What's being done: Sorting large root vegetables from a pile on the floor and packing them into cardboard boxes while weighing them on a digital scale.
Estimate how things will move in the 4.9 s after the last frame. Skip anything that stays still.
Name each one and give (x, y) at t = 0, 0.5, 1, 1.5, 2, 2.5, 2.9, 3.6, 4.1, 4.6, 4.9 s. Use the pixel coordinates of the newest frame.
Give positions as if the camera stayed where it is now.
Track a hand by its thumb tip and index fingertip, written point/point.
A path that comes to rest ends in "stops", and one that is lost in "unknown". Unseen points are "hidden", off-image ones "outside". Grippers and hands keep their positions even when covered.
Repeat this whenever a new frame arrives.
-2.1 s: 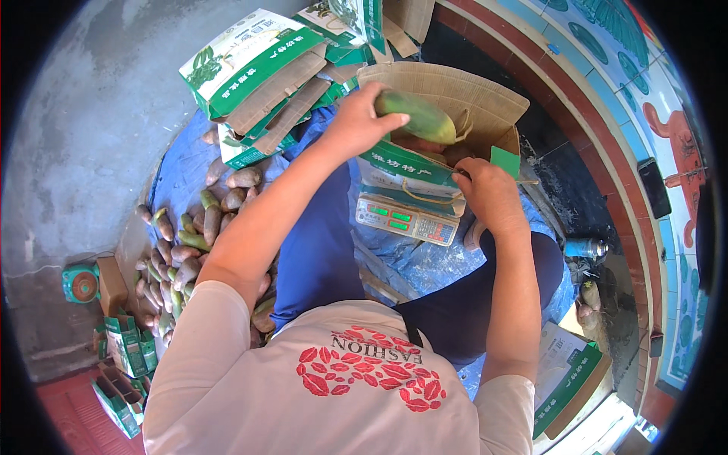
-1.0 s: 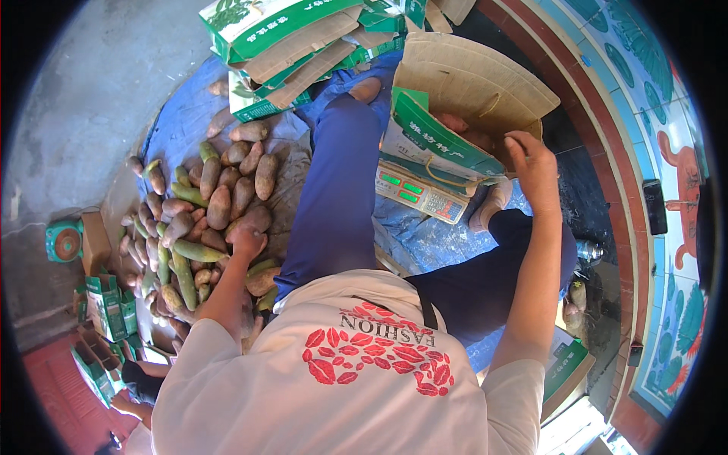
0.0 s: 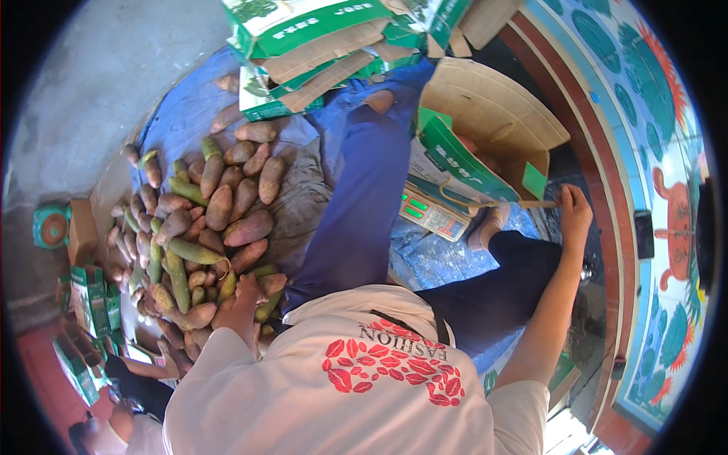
large muddy brown radish: (268, 284) (279, 235) (416, 104) (494, 156) stops
green and white cardboard box: (483, 139) (492, 138) (527, 141) (542, 148) (532, 150) (512, 147) (499, 137) (493, 145) (507, 145) (531, 139) (532, 137)
left hand: (267, 301)/(252, 277) (279, 254)/(258, 242) (405, 132)/(394, 82) (495, 149)/(498, 116) (367, 113)/(368, 101) (276, 232)/(270, 224) (262, 280)/(261, 271) (282, 284)/(286, 271) (252, 254)/(247, 247) (303, 144)/(303, 137) (405, 135)/(411, 119)
right hand: (565, 189)/(563, 188) (554, 177)/(552, 176) (531, 183)/(533, 182) (533, 187)/(535, 185) (530, 187)/(531, 185) (534, 177)/(534, 173) (523, 168)/(523, 163) (530, 182)/(532, 179) (556, 181)/(556, 176) (544, 159)/(544, 157) (522, 117)/(530, 104)

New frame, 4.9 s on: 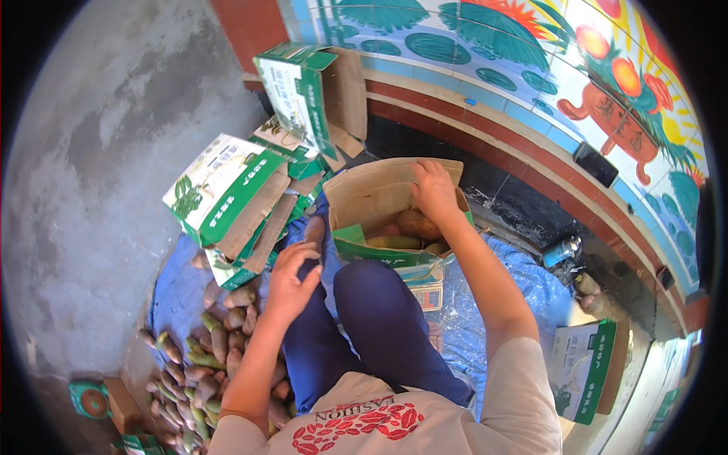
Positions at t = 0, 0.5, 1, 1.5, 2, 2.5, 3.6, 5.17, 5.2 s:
green and white cardboard box: (396, 216) (408, 222) (490, 262) (549, 358) (560, 370) (561, 363) hidden hidden hidden
green and white cardboard box: (225, 191) (225, 191) (225, 191) (225, 191) (225, 191) (225, 191) (222, 189) (397, 226) (396, 226)
left hand: (318, 271)/(316, 257) (366, 261)/(364, 250) (410, 273)/(409, 272) (504, 349)/(501, 349) (426, 263)/(430, 244) (270, 289)/(259, 279) (218, 241)/(210, 230) (343, 207)/(347, 199) (342, 208)/(346, 199)
right hand: (413, 182)/(412, 165) (404, 179)/(403, 178) (486, 223)/(490, 224) (573, 356)/(575, 360) (577, 331)/(584, 325) (467, 228)/(466, 223) (439, 223)/(439, 221) (471, 221)/(476, 210) (469, 222)/(474, 211)

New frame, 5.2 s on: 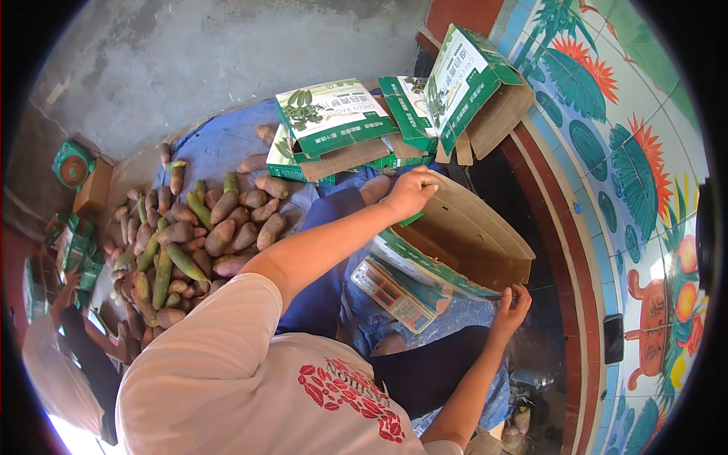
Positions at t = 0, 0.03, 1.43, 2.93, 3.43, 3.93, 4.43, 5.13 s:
green and white cardboard box: (453, 241) (452, 240) (448, 256) stops
left hand: (436, 189)/(444, 186) (434, 189)/(442, 186) (417, 228)/(416, 221) (250, 303)/(245, 290) (243, 309)/(242, 298) (267, 297)/(262, 286) (258, 292)/(251, 279) (257, 271)/(260, 257)
right hand: (508, 289)/(518, 284) (506, 288)/(515, 284) (484, 306)/(489, 297) (486, 264)/(488, 250) (446, 262)/(447, 251) (454, 266)/(455, 256) (448, 270)/(451, 262) (435, 272)/(437, 253)

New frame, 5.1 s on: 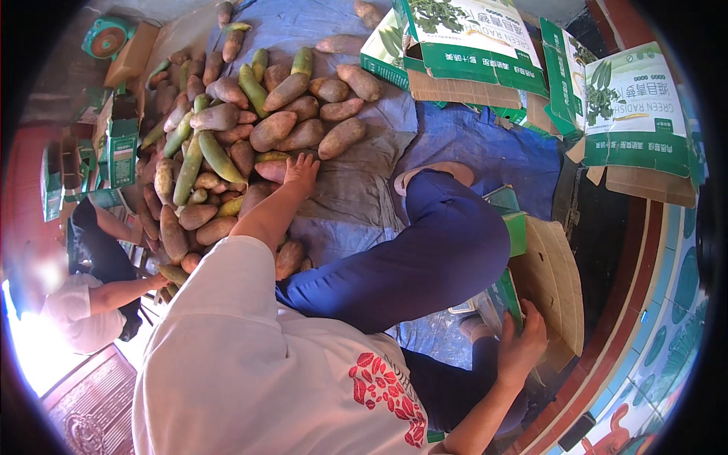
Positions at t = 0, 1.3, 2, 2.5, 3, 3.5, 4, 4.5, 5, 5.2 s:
green and white cardboard box: (532, 287) (535, 288) (534, 292) (531, 293) (530, 293) (531, 288) (541, 278) (551, 279) (537, 281) (536, 284)
large purplish-brown radish: (284, 172) (307, 176) (305, 192) (300, 193) (296, 196) (295, 192) (303, 192) (305, 188) (297, 190) (316, 162)
left hand: (308, 179)/(317, 162) (326, 193)/(309, 160) (316, 213)/(311, 178) (321, 209)/(311, 174) (324, 208)/(311, 176) (325, 202)/(307, 171) (324, 203)/(308, 170) (321, 201)/(306, 167) (323, 194)/(300, 169) (329, 163)/(306, 141)
right hand: (512, 316)/(527, 301) (505, 313)/(527, 297) (506, 314)/(524, 300) (505, 315)/(523, 299) (509, 314)/(527, 298) (519, 328)/(523, 320) (540, 324)/(543, 312) (545, 322)/(549, 313) (524, 323)/(528, 312) (526, 320)/(525, 311)

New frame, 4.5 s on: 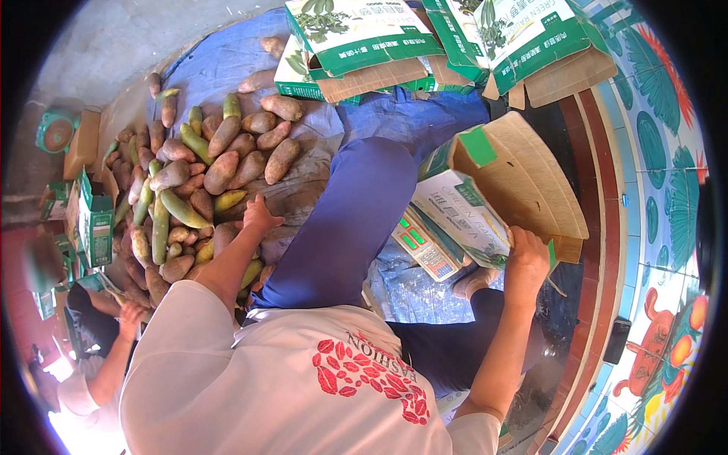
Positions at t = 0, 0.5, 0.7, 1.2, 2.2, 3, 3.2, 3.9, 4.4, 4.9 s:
green and white cardboard box: (503, 199) (493, 208) (493, 211) (500, 216) (509, 213) (499, 231) (497, 218) (503, 202) stops
large purplish-brown radish: (262, 213) (256, 215) (262, 181) (461, 135) hidden hidden hidden hidden hidden hidden
left hand: (280, 222)/(259, 197) (280, 214)/(254, 200) (273, 182)/(250, 172) (459, 163)/(446, 104) (470, 227)/(475, 203) (505, 183)/(510, 164) (339, 132)/(338, 116) (235, 257)/(211, 241) (242, 248)/(218, 228) (264, 242)/(260, 219)
right hand: (517, 240)/(517, 229) (500, 252)/(498, 240) (499, 248)/(495, 240) (493, 244)/(492, 242) (493, 245)/(488, 243) (501, 246)/(501, 241) (498, 244)/(500, 239) (530, 226)/(536, 219) (520, 229)/(519, 225) (515, 231)/(514, 225)

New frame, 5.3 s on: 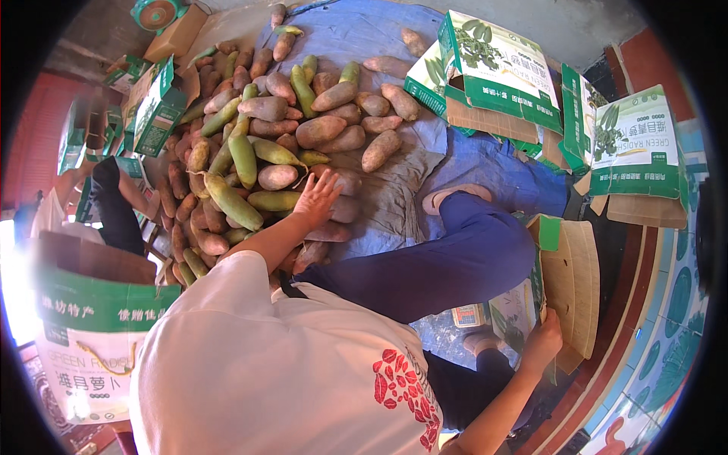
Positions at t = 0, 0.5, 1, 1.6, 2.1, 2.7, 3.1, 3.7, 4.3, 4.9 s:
green radish with thin root: (273, 152) (273, 152) (273, 152) (301, 156) (337, 165) (339, 163) (336, 164) (339, 167) (501, 151) (550, 285)
left hand: (333, 213)/(341, 185) (313, 194)/(319, 177) (299, 171)/(297, 167) (284, 128)/(285, 130) (314, 138)/(320, 150) (325, 148)/(329, 155) (332, 175)/(322, 161) (341, 180)/(329, 168) (475, 175)/(465, 139) (537, 290)/(549, 266)
right hand: (543, 319)/(545, 313) (541, 321)/(543, 314) (540, 323)/(544, 314) (540, 320)/(544, 310) (539, 318)/(540, 311) (539, 319)/(543, 310) (537, 319)/(543, 310) (535, 317)/(539, 311) (530, 312)/(531, 308) (527, 314)/(526, 312)

